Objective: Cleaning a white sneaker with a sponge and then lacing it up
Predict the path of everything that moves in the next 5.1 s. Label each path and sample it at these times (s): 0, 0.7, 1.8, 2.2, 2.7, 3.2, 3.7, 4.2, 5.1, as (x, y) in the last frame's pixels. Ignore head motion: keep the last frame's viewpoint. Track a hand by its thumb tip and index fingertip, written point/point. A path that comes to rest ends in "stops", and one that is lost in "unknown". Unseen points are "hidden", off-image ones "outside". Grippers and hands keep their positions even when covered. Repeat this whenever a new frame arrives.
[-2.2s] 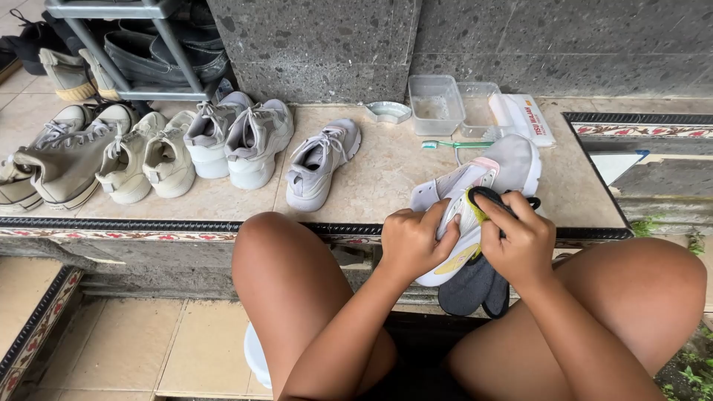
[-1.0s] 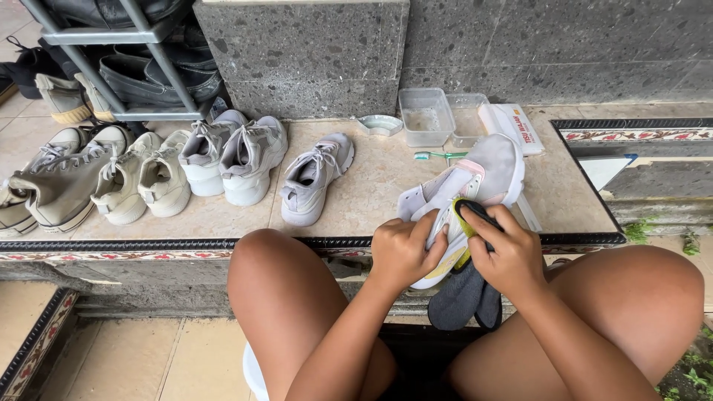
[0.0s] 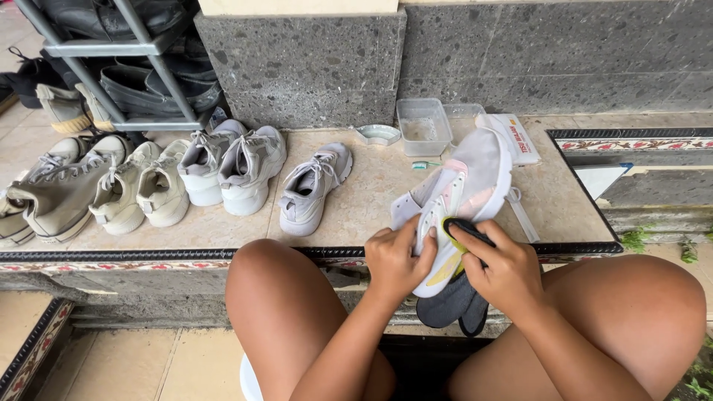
white sneaker with pink and yellow accents: (462, 198) (455, 201) (463, 205) (452, 199) (458, 206) (447, 194) (448, 193) (444, 187) (443, 189)
yellow and dark grey cleaning cloth: (460, 278) (453, 285) (465, 271) (460, 282) (462, 274) (451, 276) (462, 273) (468, 250) (457, 276)
left hand: (429, 231)/(424, 219) (422, 228)/(418, 216) (428, 233)/(425, 223) (423, 227)/(418, 217) (429, 235)/(425, 225) (416, 225)/(412, 214) stops
right hand: (476, 244)/(446, 229) (464, 253)/(434, 241) (477, 236)/(460, 213) (468, 241)/(446, 220) (472, 239)/(460, 203) (463, 238)/(448, 208) (466, 238)/(441, 212) (482, 225)/(475, 192) (476, 230)/(456, 207)

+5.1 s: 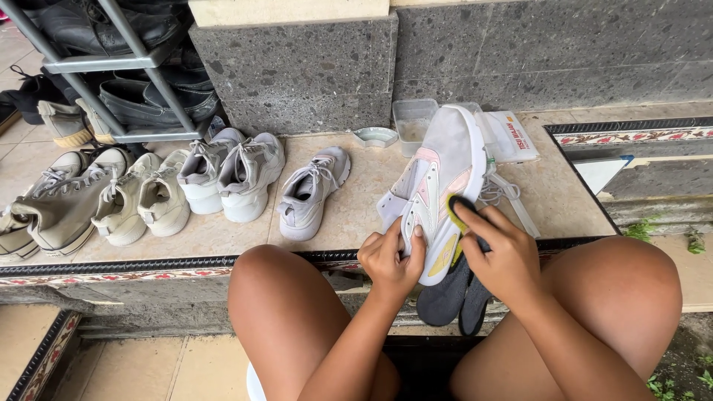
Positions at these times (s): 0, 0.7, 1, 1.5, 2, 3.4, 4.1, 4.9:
white sneaker with pink and yellow accents: (439, 189) (432, 190) (433, 190) (432, 188) (432, 190) (443, 194) (453, 206) (455, 202)
yellow and dark grey cleaning cloth: (457, 276) (456, 284) (455, 281) (452, 283) (453, 282) (475, 254) (486, 257) (482, 256)
right hand: (474, 230)/(453, 207) (461, 244)/(431, 225) (469, 238)/(443, 214) (458, 249)/(431, 222) (464, 242)/(445, 213) (504, 217)/(498, 188) (519, 216)/(510, 185) (517, 216)/(515, 192)

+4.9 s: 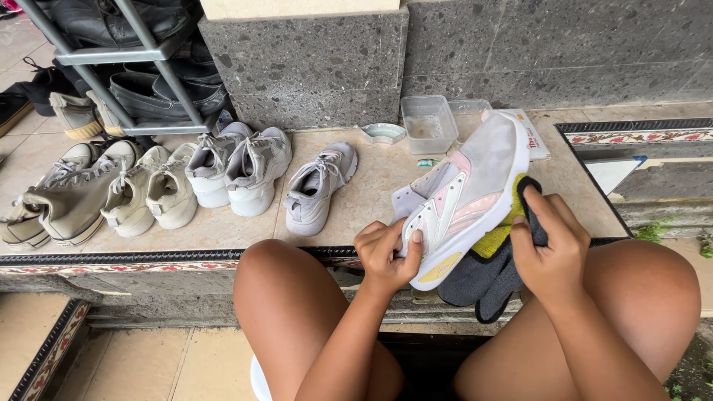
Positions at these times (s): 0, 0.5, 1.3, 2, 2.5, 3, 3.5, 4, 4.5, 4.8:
white sneaker with pink and yellow accents: (463, 198) (453, 194) (431, 186) (430, 193) stops
yellow and dark grey cleaning cloth: (490, 254) (482, 261) (462, 281) (465, 287) (461, 293) (464, 285) (459, 291) stops
left hand: (416, 231)/(411, 218) (410, 227)/(407, 216) (396, 214)/(394, 206) stops
right hand: (526, 214)/(525, 190) (509, 220)/(495, 194) (481, 248)/(447, 227) (479, 246)/(449, 223) (474, 247)/(445, 222) (474, 248)/(441, 229) (468, 255)/(437, 238) stops

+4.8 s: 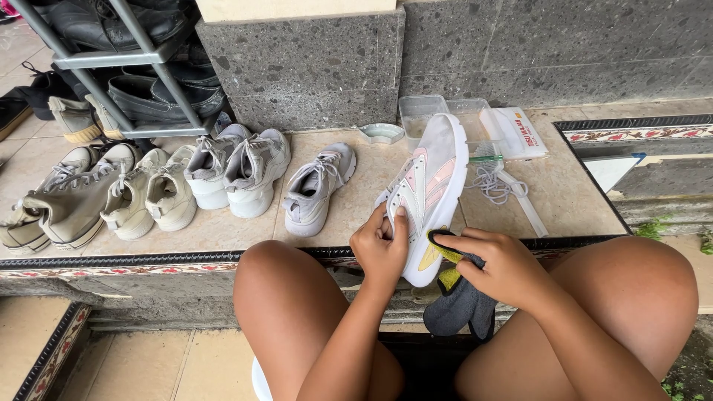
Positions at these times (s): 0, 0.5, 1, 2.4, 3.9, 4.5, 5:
white sneaker with pink and yellow accents: (428, 196) (428, 195) (443, 200) (458, 214) (465, 215) (469, 214) (479, 230)
yellow and dark grey cleaning cloth: (458, 292) (458, 290) (471, 263) (488, 259) (501, 252) (496, 260) (516, 264)
left hand: (399, 212)/(395, 205) (399, 212)/(397, 205) (405, 217)/(405, 209) (412, 220)/(414, 213) (418, 228)/(419, 218) (420, 231)/(422, 226) (419, 245)/(420, 250)
right hand: (466, 256)/(434, 239) (468, 252)/(435, 234) (494, 227)/(469, 207) (513, 216)/(490, 191) (541, 214)/(529, 189) (534, 222)/(531, 193) (561, 214)/(569, 178)

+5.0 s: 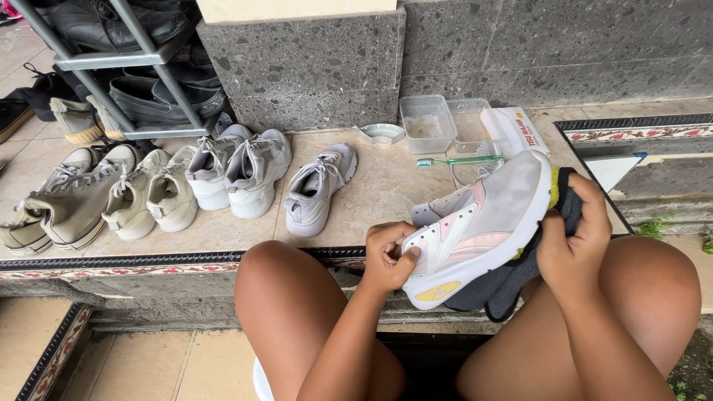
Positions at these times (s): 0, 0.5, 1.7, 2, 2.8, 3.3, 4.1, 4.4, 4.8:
white sneaker with pink and yellow accents: (477, 229) (444, 244) (419, 225) (424, 217) (430, 219) (431, 221) (399, 212) (400, 205) (402, 199)
yellow and dark grey cleaning cloth: (515, 263) (469, 282) (445, 289) (453, 276) (461, 280) (462, 281) (440, 257) (420, 239) (430, 244)
left hand: (418, 244)/(419, 249) (422, 240)/(431, 217) (411, 238)/(411, 229) (451, 252)/(437, 197) (449, 254)/(449, 209) (457, 253)/(451, 211) (418, 234)/(388, 210) (418, 231)/(395, 191) (406, 219)/(391, 183)
right hand: (559, 212)/(567, 177) (471, 234)/(457, 220) (466, 243)/(442, 230) (477, 240)/(448, 232) (483, 240)/(446, 233) (492, 235)/(457, 224) (443, 226)/(431, 193) (434, 206)/(414, 182) (438, 207)/(421, 178)

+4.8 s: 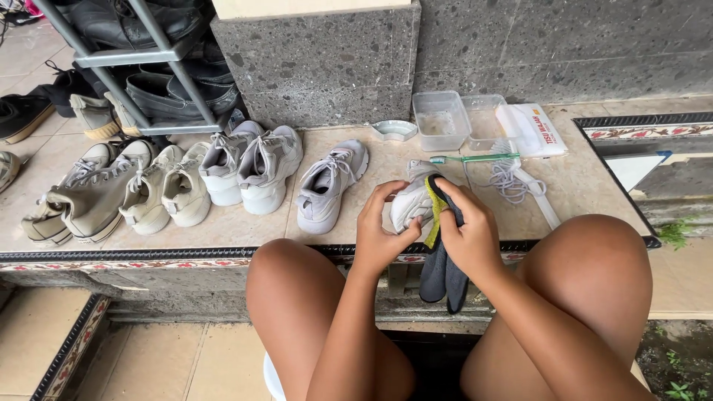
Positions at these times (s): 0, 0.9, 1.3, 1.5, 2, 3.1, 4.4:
white sneaker with pink and yellow accents: (414, 200) (424, 191) (422, 191) (426, 192) (419, 192) (408, 214) (401, 196)
yellow and dark grey cleaning cloth: (442, 247) (432, 235) (438, 242) (423, 243) (417, 244) (450, 185) (380, 215)
left hand: (418, 220)/(404, 183) (389, 235)/(387, 201) (391, 230)/(390, 213) (394, 234)/(393, 219) (396, 232)/(376, 226) (432, 275)/(377, 221) (429, 273)/(442, 253)
right hand: (452, 209)/(435, 179) (429, 231)/(425, 210) (419, 231)/(411, 210) (426, 229)/(421, 207) (422, 230)/(428, 208) (445, 200)/(444, 189) (433, 184)/(417, 185)

